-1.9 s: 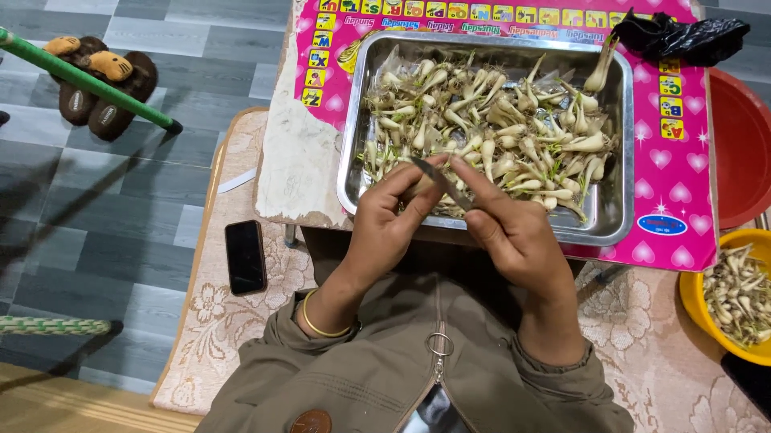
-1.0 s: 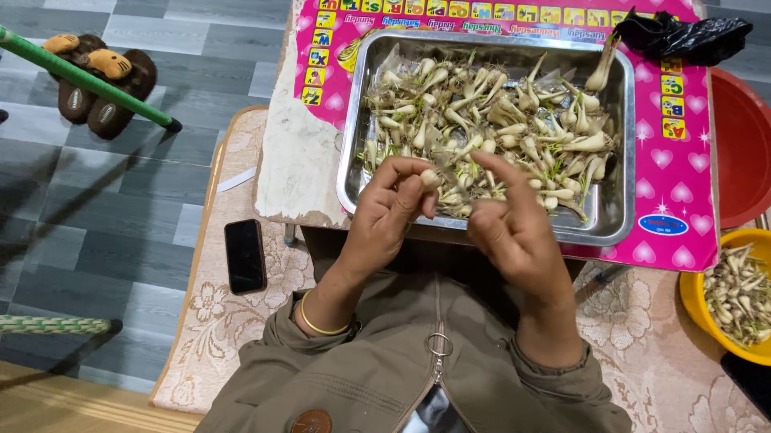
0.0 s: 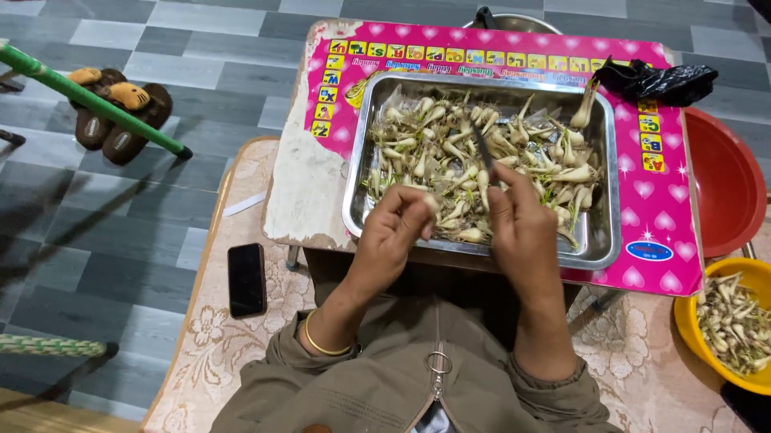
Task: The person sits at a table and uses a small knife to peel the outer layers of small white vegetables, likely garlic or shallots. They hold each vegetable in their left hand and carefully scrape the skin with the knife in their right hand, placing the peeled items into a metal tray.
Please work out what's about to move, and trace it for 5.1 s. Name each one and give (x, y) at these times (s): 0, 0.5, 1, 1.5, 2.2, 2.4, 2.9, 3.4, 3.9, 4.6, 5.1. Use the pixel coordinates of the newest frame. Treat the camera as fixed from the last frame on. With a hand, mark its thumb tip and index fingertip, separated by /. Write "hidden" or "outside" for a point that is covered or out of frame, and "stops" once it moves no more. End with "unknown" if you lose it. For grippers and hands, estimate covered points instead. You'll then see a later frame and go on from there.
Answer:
small knife with yellow handle: (489, 165) (453, 217) (452, 219) (455, 219) (468, 212) (463, 218) (460, 204) (465, 210) (443, 195) (482, 200) (450, 215)
left hand: (425, 204)/(436, 202) (421, 198)/(438, 179) (437, 215)/(432, 173) (439, 219)/(431, 180) (439, 216)/(442, 182) (435, 211)/(440, 180) (425, 208)/(441, 187) (422, 201)/(439, 177) (421, 198)/(439, 180) (423, 197)/(438, 178) (435, 203)/(445, 172)
right hand: (490, 189)/(489, 167) (478, 226)/(477, 169) (467, 229)/(450, 181) (470, 230)/(450, 190) (483, 217)/(468, 177) (472, 233)/(459, 181) (472, 223)/(456, 190) (476, 226)/(471, 180) (457, 219)/(441, 188) (483, 204)/(481, 162) (454, 234)/(440, 186)

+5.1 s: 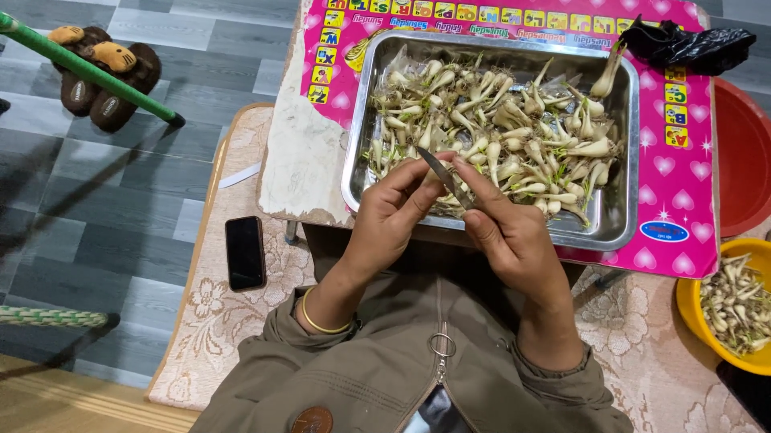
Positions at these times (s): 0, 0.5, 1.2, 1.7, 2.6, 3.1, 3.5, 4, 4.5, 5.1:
small knife with yellow handle: (459, 195) (512, 138) (450, 189) (511, 144) (452, 196) (444, 187) (496, 175) (488, 164) (448, 198) (460, 197)
left hand: (443, 181)/(454, 147) (433, 175)/(447, 148) (440, 184)/(446, 148) (432, 177)/(448, 150) (436, 179)/(443, 152) (431, 184)/(437, 170) (428, 176)/(443, 156) (419, 172)/(440, 152) (436, 181)/(445, 156) (434, 179)/(439, 151)
right hand: (462, 215)/(449, 163) (517, 164)/(518, 130) (460, 212)/(444, 172) (511, 164)/(507, 156) (457, 216)/(445, 165) (452, 203)/(439, 161) (502, 185)/(488, 145) (495, 186)/(488, 141) (460, 219)/(439, 169) (463, 212)/(445, 163)

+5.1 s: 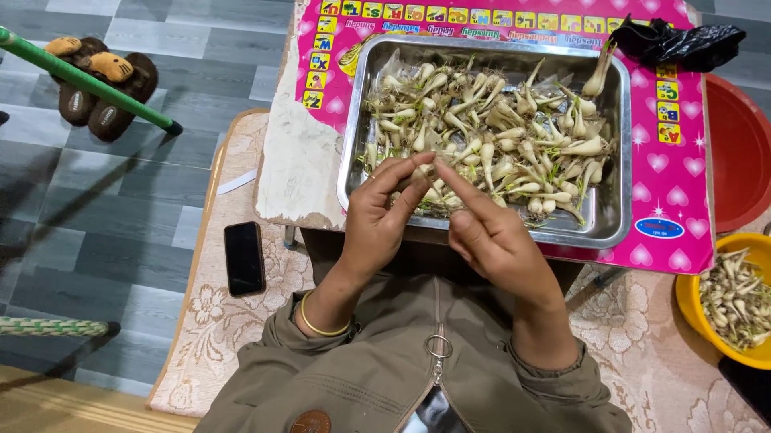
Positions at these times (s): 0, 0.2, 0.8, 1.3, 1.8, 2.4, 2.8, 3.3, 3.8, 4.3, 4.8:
small knife with yellow handle: (452, 198) (440, 199) (435, 196) (433, 182) (499, 166) (445, 195) (472, 183) (453, 211) (446, 209) (511, 145) (444, 201)
left hand: (425, 181)/(430, 153) (427, 185)/(432, 159) (423, 184)/(426, 158) (426, 182)/(426, 159) (420, 172)/(419, 136) (432, 187)/(432, 161) (431, 186)/(431, 152) (439, 203)/(437, 169) (435, 202)/(434, 168) (433, 184)/(430, 153) (433, 195)/(431, 161)
right hand: (455, 213)/(436, 165) (449, 217)/(431, 167) (449, 221)/(432, 170) (446, 207)/(431, 165) (500, 173)/(500, 126) (455, 211)/(434, 166) (485, 190)/(463, 154) (474, 226)/(458, 166) (459, 225)/(438, 182) (508, 175)/(503, 173) (454, 216)/(435, 173)

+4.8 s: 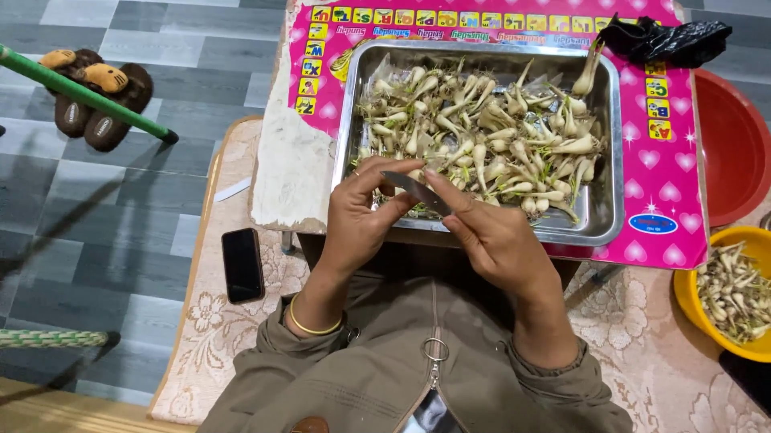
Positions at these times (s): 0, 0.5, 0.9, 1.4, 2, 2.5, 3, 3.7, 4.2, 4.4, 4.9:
small knife with yellow handle: (434, 202) (448, 197) (445, 193) (445, 200) (437, 204) (437, 182) (474, 178) (429, 187) (482, 177) (440, 205) (431, 203)
left hand: (423, 196)/(420, 163) (429, 194)/(425, 164) (423, 186)/(427, 161) (424, 190)/(416, 161) (411, 186)/(414, 157) (420, 187)/(423, 168) (402, 176)/(413, 164) (411, 184)/(414, 170) (413, 184)/(423, 174) (412, 186)/(424, 175) (414, 194)/(428, 183)
right hand: (445, 217)/(424, 174) (459, 206)/(446, 165) (462, 216)/(455, 186) (457, 206)/(428, 171) (443, 216)/(434, 157) (449, 198)/(434, 161) (472, 190)/(468, 145) (439, 207)/(425, 166) (486, 181)/(479, 165) (458, 220)/(435, 192) (448, 222)/(433, 187)

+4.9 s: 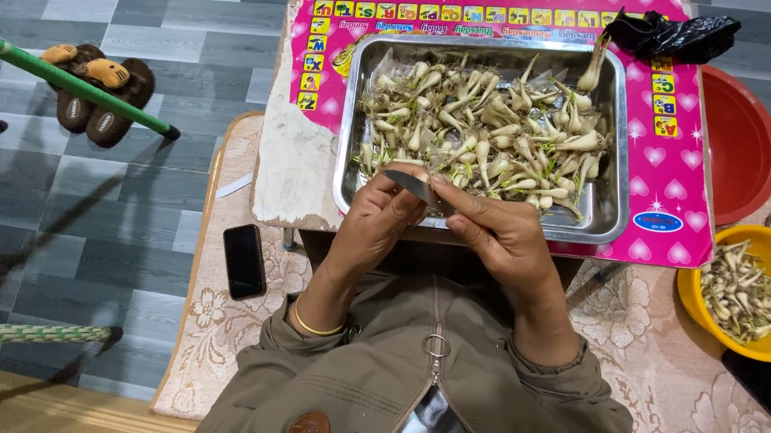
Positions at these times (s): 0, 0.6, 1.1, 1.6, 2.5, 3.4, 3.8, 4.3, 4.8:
small knife with yellow handle: (434, 200) (447, 198) (487, 149) (437, 195) (455, 183) (428, 194) (425, 182) (448, 191) (436, 188)
small white garlic bulb: (420, 178) (423, 181) (414, 165) (419, 166) (420, 166) (415, 168) (415, 160) (415, 166) (418, 171)
left hand: (417, 190)/(431, 179) (415, 192)/(427, 174) (409, 172)/(426, 153) (412, 175)/(424, 151) (416, 173)/(430, 149) (414, 177)/(425, 149) (413, 175)/(424, 150) (411, 172)/(424, 146) (417, 180)/(428, 160)
right hand: (451, 218)/(436, 183) (459, 204)/(441, 175) (496, 164)/(478, 146) (447, 212)/(431, 157) (464, 186)/(443, 157) (435, 214)/(424, 166) (434, 203)/(423, 164) (457, 204)/(444, 153) (449, 206)/(429, 170)

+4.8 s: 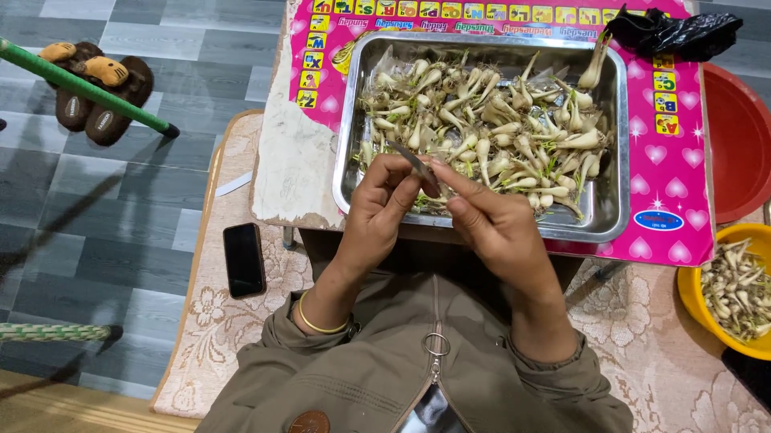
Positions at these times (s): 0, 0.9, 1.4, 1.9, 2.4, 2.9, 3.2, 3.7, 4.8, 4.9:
small knife with yellow handle: (437, 186) (438, 181) (490, 132) (444, 199) (442, 198) (439, 194) (447, 183) (500, 129) (466, 194) (463, 202)
small white garlic bulb: (419, 170) (422, 163) (426, 169) (428, 171) (429, 174) (425, 176) (424, 175) (413, 157) (427, 186) (426, 183)
left hand: (418, 178)/(429, 158) (417, 172)/(429, 159) (417, 171)/(434, 159) (423, 185)/(420, 155) (427, 190)/(422, 164) (424, 193)/(417, 175) (420, 183)/(415, 164) (403, 158)/(418, 141) (433, 197)/(429, 164) (433, 196)/(426, 161)
right hand: (450, 204)/(430, 168) (443, 202)/(430, 159) (500, 154)/(496, 119) (462, 210)/(450, 160) (458, 216)/(438, 176) (457, 212)/(438, 176) (460, 199)/(439, 168) (505, 151)/(503, 151) (488, 210)/(457, 172) (476, 229)/(450, 173)

